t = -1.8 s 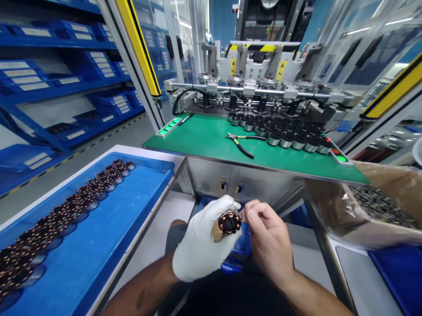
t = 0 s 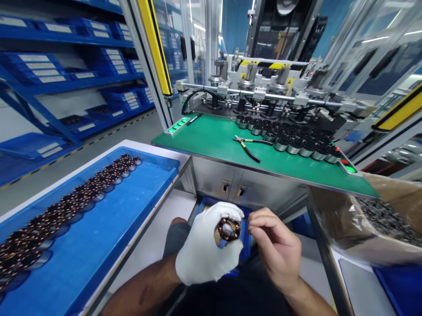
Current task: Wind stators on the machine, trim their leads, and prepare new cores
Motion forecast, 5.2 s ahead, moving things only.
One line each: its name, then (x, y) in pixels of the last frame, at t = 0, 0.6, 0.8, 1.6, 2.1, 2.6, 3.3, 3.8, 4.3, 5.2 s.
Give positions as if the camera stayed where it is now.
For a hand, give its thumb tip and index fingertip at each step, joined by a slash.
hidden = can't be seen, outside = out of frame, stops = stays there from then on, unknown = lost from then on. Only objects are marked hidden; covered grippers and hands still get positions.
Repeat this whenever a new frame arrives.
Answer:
copper-wound stator: (229, 229) (230, 238) (237, 246) (233, 233) (238, 221) (238, 233) (241, 236) (242, 228) (243, 221) (220, 216)
left hand: (233, 231)/(239, 219) (240, 246)/(245, 231) (246, 250)/(252, 235) (246, 241)/(240, 214) (234, 225)/(240, 220) (225, 210)/(239, 230) (236, 216)/(249, 230) unknown
right hand: (255, 224)/(251, 226) (252, 253)/(251, 238) (250, 269)/(242, 249) (257, 235)/(251, 241) (256, 226)/(252, 231) (257, 227)/(253, 233) (256, 226)/(253, 232) (257, 225)/(252, 232) (258, 204)/(259, 221) (238, 150)/(243, 139)

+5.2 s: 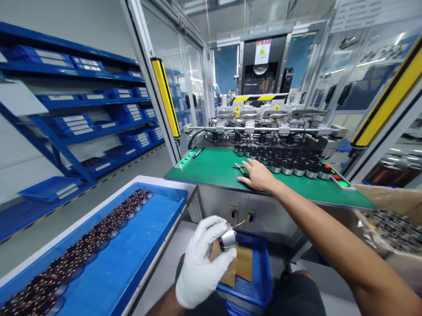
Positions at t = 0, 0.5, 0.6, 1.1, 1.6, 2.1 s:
copper-wound stator: (228, 239) (219, 229) (221, 229) (227, 235) (228, 234) (230, 244)
black and yellow cutting pliers: (241, 168) (259, 193) (263, 218) (258, 268) (255, 265) (254, 269)
left hand: (229, 253)/(221, 229) (221, 233)/(220, 219) (224, 231)/(223, 222) (227, 240)/(229, 228) (228, 241)/(228, 228) (234, 257)/(228, 230)
right hand: (239, 176)/(242, 166) (271, 204)/(258, 190) (272, 228)/(258, 208) (266, 299)/(250, 252) (262, 296)/(247, 257) (272, 314)/(252, 264)

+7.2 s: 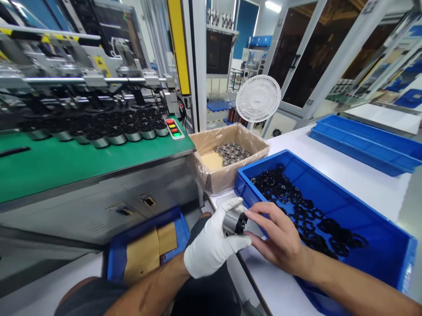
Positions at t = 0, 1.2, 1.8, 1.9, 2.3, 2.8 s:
steel stator core: (231, 221) (240, 203) (227, 207) (224, 215) (235, 221) (231, 221)
black plastic end cap: (241, 224) hidden (221, 211) (217, 216) (227, 222) (224, 218)
left hand: (248, 237)/(238, 200) (244, 211)/(244, 193) (241, 220)/(234, 196) (242, 230)/(231, 199) (255, 253)/(243, 207) (254, 245)/(240, 209)
right hand: (250, 230)/(246, 214) (252, 202)/(255, 191) (277, 188)/(279, 185) (276, 186)/(277, 183) (244, 232)/(252, 233) (251, 232)/(245, 216)

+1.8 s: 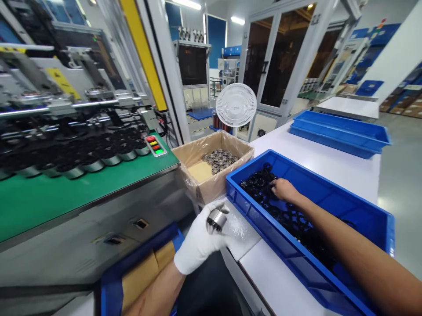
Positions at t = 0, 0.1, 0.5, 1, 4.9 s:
steel stator core: (218, 219) (215, 227) (226, 232) (223, 232) hidden
black plastic end cap: (212, 224) (208, 230) (218, 234) (215, 231) hidden
left hand: (231, 230)/(224, 205) (234, 240)/(221, 209) (248, 262)/(233, 215) (246, 254)/(230, 218) (214, 151)/(211, 152)
right hand: (267, 187)/(269, 184) (265, 186)/(266, 183) (236, 242)/(244, 241) (242, 240)/(234, 226) (253, 189)/(253, 184)

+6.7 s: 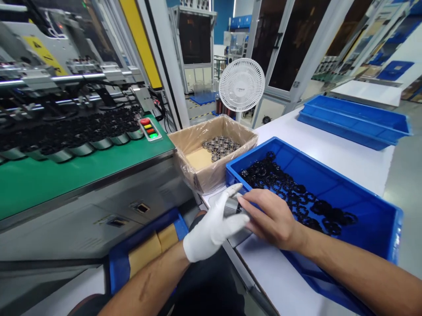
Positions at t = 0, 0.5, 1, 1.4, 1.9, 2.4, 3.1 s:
steel stator core: (231, 208) (235, 207) (228, 217) (230, 215) (226, 215) (227, 215) (229, 235)
black plastic end cap: (239, 209) (228, 213) (219, 217) (222, 215) (219, 214) (220, 214) (220, 233)
black plastic end cap: hidden hidden hidden (241, 217) (235, 218) (235, 218) (237, 239)
left hand: (244, 212)/(241, 186) (242, 216)/(240, 199) (244, 232)/(230, 207) (251, 243)/(236, 197) (248, 240)/(234, 199) (246, 229)/(237, 199) (243, 255)/(247, 215)
right hand: (242, 223)/(236, 204) (262, 182)/(264, 179) (265, 181)/(264, 180) (239, 228)/(246, 230) (244, 224)/(238, 211) (243, 229)/(235, 212) (241, 242)/(228, 205)

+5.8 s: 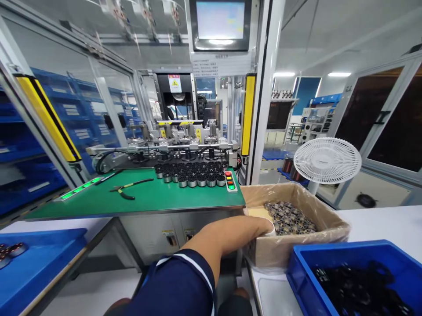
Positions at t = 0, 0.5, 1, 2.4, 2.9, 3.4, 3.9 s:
steel stator core: hidden hidden hidden (300, 314) (305, 312) outside outside

